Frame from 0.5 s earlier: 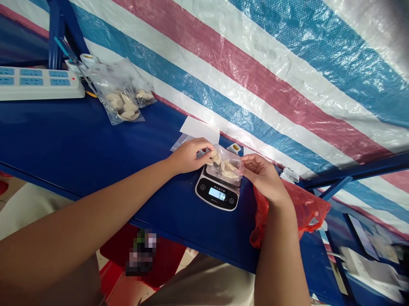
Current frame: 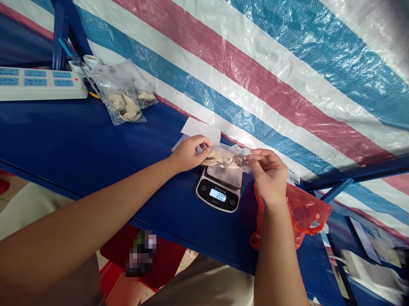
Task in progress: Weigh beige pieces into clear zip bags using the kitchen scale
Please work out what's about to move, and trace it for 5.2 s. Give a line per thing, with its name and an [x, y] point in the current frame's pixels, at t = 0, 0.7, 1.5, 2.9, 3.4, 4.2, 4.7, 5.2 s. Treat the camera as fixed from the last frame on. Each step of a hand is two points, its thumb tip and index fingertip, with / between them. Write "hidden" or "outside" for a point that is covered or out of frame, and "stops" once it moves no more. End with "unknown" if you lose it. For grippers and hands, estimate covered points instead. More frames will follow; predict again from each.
small clear zip bag of beige pieces: [226, 158] [227, 162] [237, 163] [230, 180] [226, 183] [218, 193] stops
left hand: [209, 150]/[210, 149] [204, 143]/[205, 144] [204, 144]/[205, 146] [229, 194]/[230, 184] [233, 197]/[229, 183] [233, 181]/[220, 178] [234, 177]/[225, 175] [231, 186]/[219, 178]
right hand: [247, 156]/[251, 154] [255, 150]/[258, 152] [272, 153]/[273, 155] [256, 167]/[255, 158] [245, 165]/[245, 163] [244, 162]/[245, 163] [240, 163]/[243, 164] [244, 162]/[246, 163]

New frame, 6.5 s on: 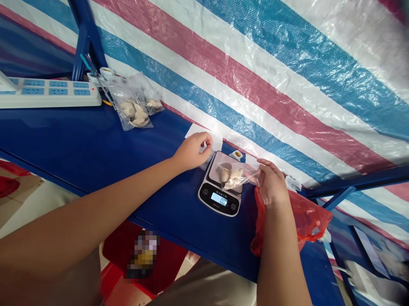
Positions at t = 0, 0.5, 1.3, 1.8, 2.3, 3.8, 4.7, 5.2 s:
left hand: [208, 149]/[209, 148] [199, 137]/[201, 136] [200, 133]/[185, 139] [201, 133]/[197, 135] [197, 136]/[198, 144] [193, 142]/[190, 144] [203, 133]/[201, 137] [203, 132]/[204, 118]
right hand: [257, 166]/[259, 161] [269, 164]/[267, 170] [271, 166]/[288, 183] [270, 166]/[285, 179] stops

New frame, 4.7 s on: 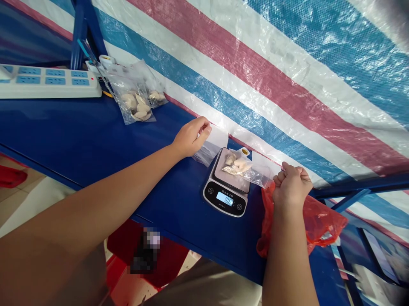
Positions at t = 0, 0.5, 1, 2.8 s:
small clear zip bag of beige pieces: [242, 167] [242, 167] [242, 167] [141, 87]
left hand: [209, 128]/[207, 133] [209, 127]/[211, 111] [204, 120]/[206, 130] [217, 140]/[211, 149]
right hand: [280, 165]/[297, 179] [280, 165]/[297, 179] [282, 165]/[297, 178] [150, 59]/[142, 65]

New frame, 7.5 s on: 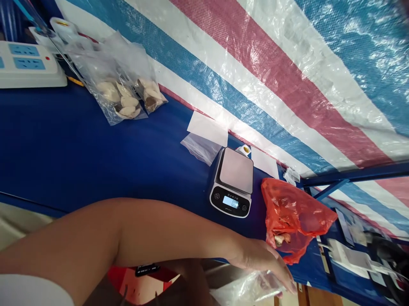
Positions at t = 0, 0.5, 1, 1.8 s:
large clear plastic bag: [246, 289] [256, 291] [249, 290] [249, 292]
left hand: outside/[295, 288] outside/[294, 289] outside/[290, 302] outside/[293, 303]

